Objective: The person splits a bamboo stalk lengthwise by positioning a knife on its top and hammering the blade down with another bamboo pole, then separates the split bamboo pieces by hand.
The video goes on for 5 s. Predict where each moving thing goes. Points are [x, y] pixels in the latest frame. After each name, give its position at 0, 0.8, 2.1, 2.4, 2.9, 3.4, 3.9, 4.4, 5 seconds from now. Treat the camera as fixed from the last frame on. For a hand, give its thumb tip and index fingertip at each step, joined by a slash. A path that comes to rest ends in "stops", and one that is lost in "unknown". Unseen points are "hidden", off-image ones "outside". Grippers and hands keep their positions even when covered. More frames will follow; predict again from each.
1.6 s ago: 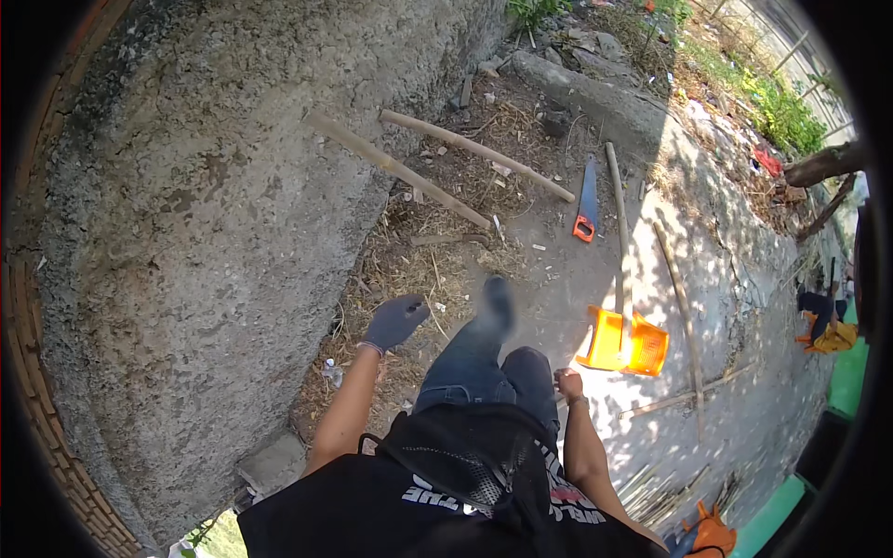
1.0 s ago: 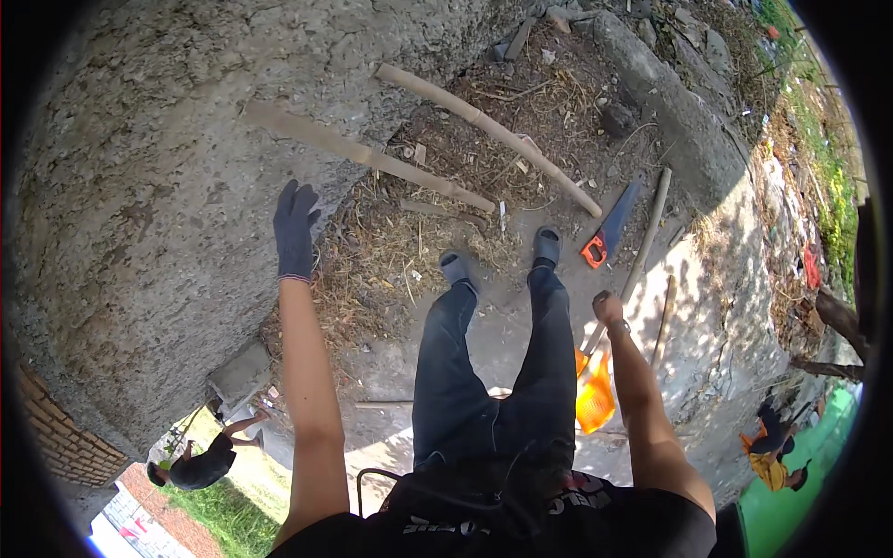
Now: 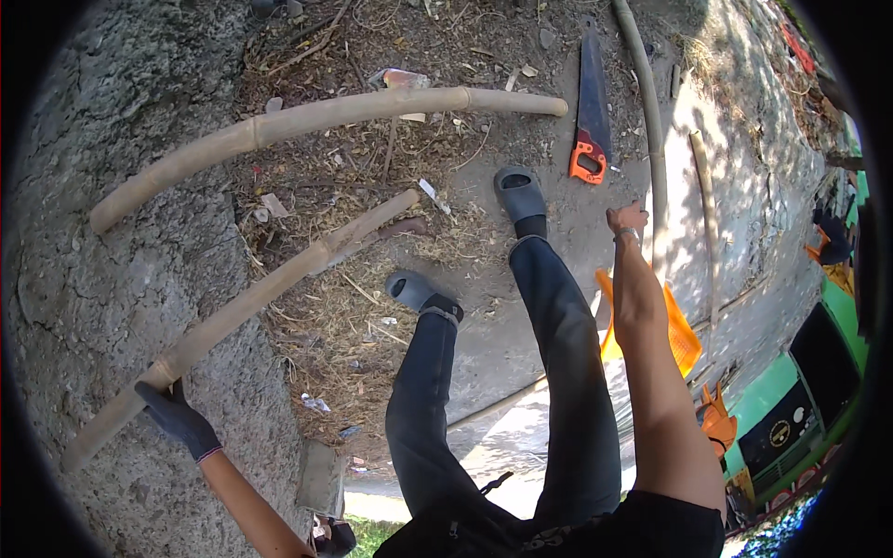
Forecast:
round bamboo stalk: [657, 188] [686, 228] outside [360, 447] [335, 532] outside hidden outside outside
machete with wooden handle: [374, 239] [374, 239] [374, 239] [374, 239] [375, 250] [451, 347] [698, 357] outside hidden
left hand: [142, 381]/[148, 371] [447, 442]/[422, 420] outside outside unknown
right hand: [613, 206]/[642, 195] [681, 304]/[693, 288] [447, 439]/[446, 432] [438, 241]/[435, 223] [429, 234]/[418, 211] [542, 316]/[542, 287] [739, 326]/[744, 310] [581, 543]/[591, 535] unknown

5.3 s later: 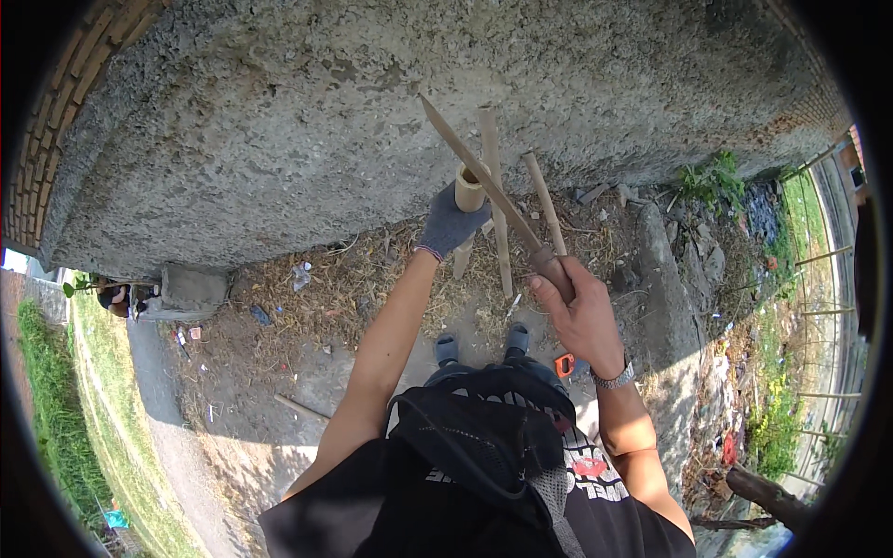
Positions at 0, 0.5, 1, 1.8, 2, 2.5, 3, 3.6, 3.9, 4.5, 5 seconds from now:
round bamboo stalk: [469, 202] [471, 207] [449, 209] [421, 222] [432, 223] [429, 236] [434, 210] [450, 218] stops
machete with wooden handle: [500, 197] [492, 186] [442, 183] [323, 230] [327, 236] [352, 246] [385, 172] [401, 148] [403, 131] [423, 132] [420, 156]
half-split bamboo pole: [498, 216] [498, 216] [498, 216] [498, 216] [517, 147] [513, 151] [715, 127] [615, 376] [691, 428] [806, 272] [727, 237]
left hand: [488, 206]/[477, 185] [491, 211]/[480, 185] [450, 316]/[452, 284] [323, 322]/[317, 344] [337, 329]/[334, 348] [347, 343]/[345, 366] [343, 253]/[328, 272] [353, 211]/[340, 210] [357, 192]/[343, 195] [363, 193]/[350, 192] [353, 209]/[343, 210]
right hand: [538, 278]/[552, 269] [533, 281]/[551, 267] [457, 303]/[454, 278] [498, 238]/[516, 220] [493, 226]/[505, 211] [490, 230]/[496, 221] [575, 215]/[578, 208] [581, 328]/[576, 318] [593, 314]/[587, 283] unknown

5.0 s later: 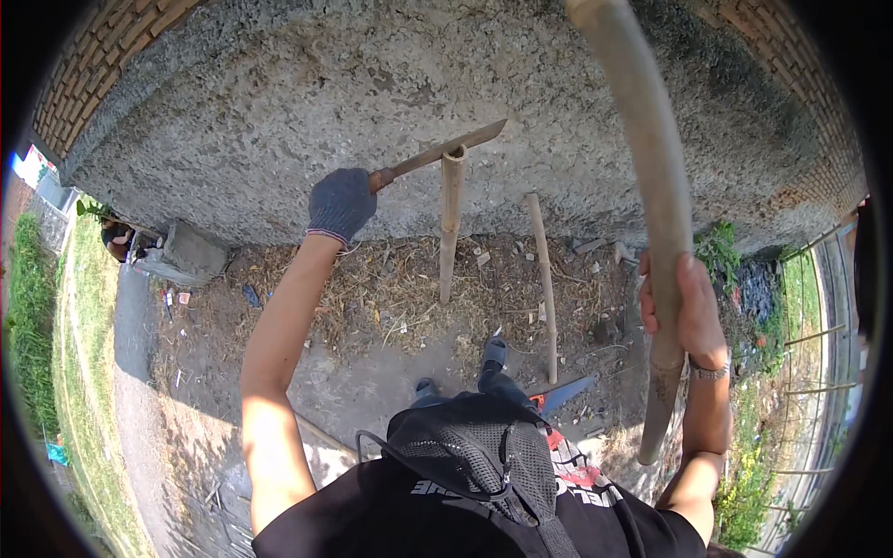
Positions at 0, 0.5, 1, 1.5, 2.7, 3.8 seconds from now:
machete with wooden handle: [433, 155] [427, 172] [433, 171] [425, 172] [422, 162] [416, 171]
half-split bamboo pole: [668, 223] [543, 254] [698, 237] [605, 228] [501, 262] [540, 230]
left hand: [369, 188]/[360, 188] [371, 185]/[361, 186] [388, 177]/[372, 187] [365, 192]/[355, 186] [370, 179]/[360, 178] [360, 200]/[352, 199]
right hand: [695, 255]/[651, 273] [579, 288]/[567, 315] [705, 282]/[674, 274] [608, 347]/[608, 327] [541, 301]/[539, 332] [558, 343]/[566, 330]

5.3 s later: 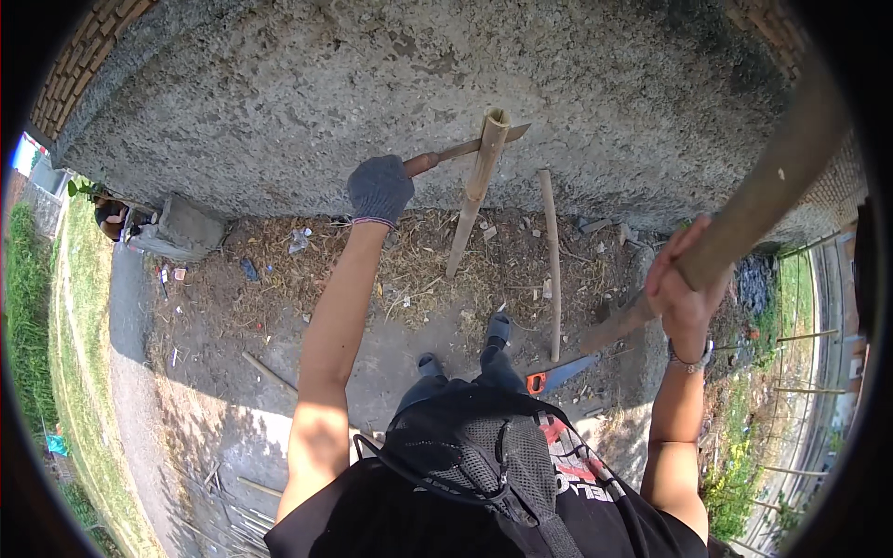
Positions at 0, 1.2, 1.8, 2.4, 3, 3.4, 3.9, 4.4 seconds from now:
machete with wooden handle: [459, 151] [461, 163] [445, 175] [449, 201] [445, 195] [452, 187] [462, 198] [474, 173]
half-split bamboo pole: [726, 240] [785, 278] [639, 234] [568, 283] [522, 307] [743, 337] [573, 287] [586, 224]
left hand: [404, 171]/[395, 172] [409, 188]/[397, 190] [394, 202]/[381, 203] [389, 216]/[379, 215] [407, 208]/[398, 208] [405, 209]/[394, 214] [414, 223]/[397, 224] [429, 188]/[418, 191]
right hand: [660, 272]/[670, 254] [788, 250]/[789, 238] [638, 294]/[647, 278] [589, 383]/[598, 368] [551, 379]/[564, 360] [679, 338]/[689, 325] [578, 388]/[589, 373] [595, 305]/[608, 289]

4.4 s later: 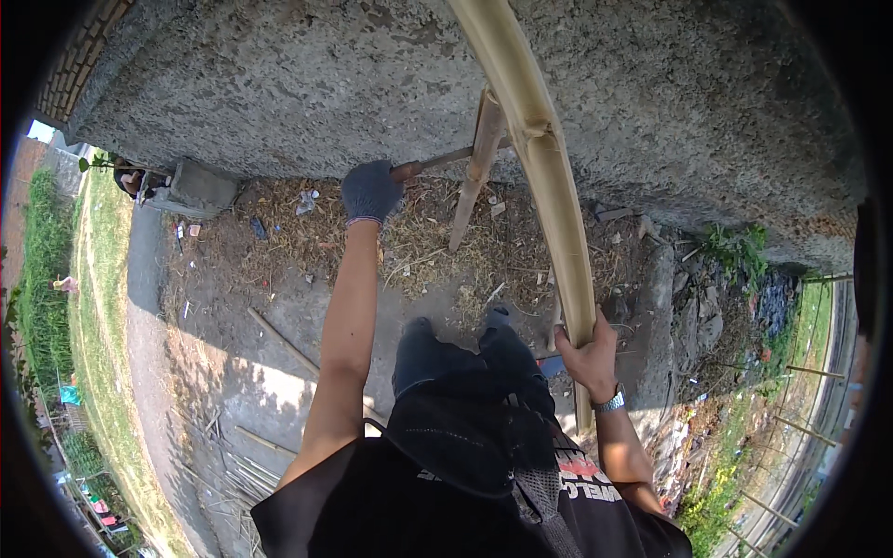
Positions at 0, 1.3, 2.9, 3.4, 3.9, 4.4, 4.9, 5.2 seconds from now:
round bamboo stalk: [479, 167] [479, 167] [479, 167] [479, 167] [479, 167] [479, 167] [458, 178] [448, 194]
machete with wooden handle: [451, 158] [420, 157] [422, 157] [422, 171] [427, 164] [427, 171] [436, 165] [435, 184]
half-split bamboo pole: [565, 230] [705, 356] [711, 396] [676, 332] [667, 382] [589, 276] [511, 232] [485, 271]
left hand: [400, 173]/[388, 175] [379, 175]/[366, 181] [377, 183]/[370, 179] [369, 186]/[363, 185] [379, 178]/[370, 178] [375, 179]/[364, 176] [389, 179]/[381, 176] [389, 197]/[378, 199]
right hand: [560, 326]/[580, 310] [562, 416]/[582, 397] [643, 337]/[659, 331] [608, 375]/[628, 349] [599, 350]/[610, 356] [543, 318]/[556, 313] [480, 300]/[496, 304] [484, 353]/[498, 346]

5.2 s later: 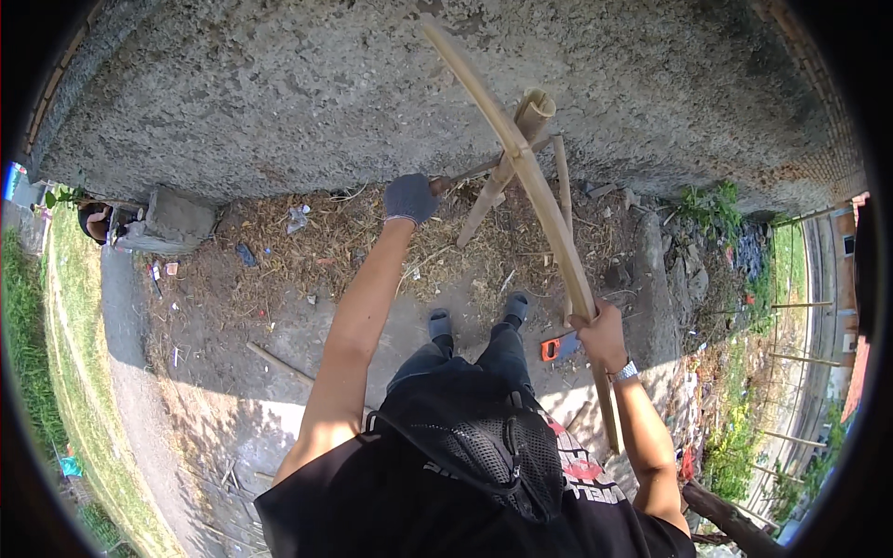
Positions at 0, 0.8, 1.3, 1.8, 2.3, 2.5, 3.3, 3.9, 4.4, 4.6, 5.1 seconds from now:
round bamboo stalk: [500, 176] [516, 163] stops
half-split bamboo pole: [560, 240] [582, 254] [786, 333] [701, 238] [580, 266] [596, 245] [540, 246] [781, 332] [584, 281] [730, 299] [555, 294]
left hand: [438, 184]/[422, 189] [448, 179]/[429, 185] [441, 177]/[425, 183] [435, 177]/[420, 178] [432, 170]/[414, 174] [432, 167]/[412, 174] [445, 177]/[428, 181] [431, 186]/[418, 182] [425, 186]/[408, 192] [428, 178]/[408, 187] [446, 175]/[423, 179]
right hand: [576, 315]/[583, 307] [569, 339]/[567, 337] [763, 299]/[759, 300] [663, 302]/[665, 303] [584, 316]/[589, 319] [589, 329]/[590, 330] [560, 314]/[566, 312] [776, 329]/[787, 298] [578, 378]/[577, 380] [661, 354]/[661, 346] [555, 373]/[555, 376]

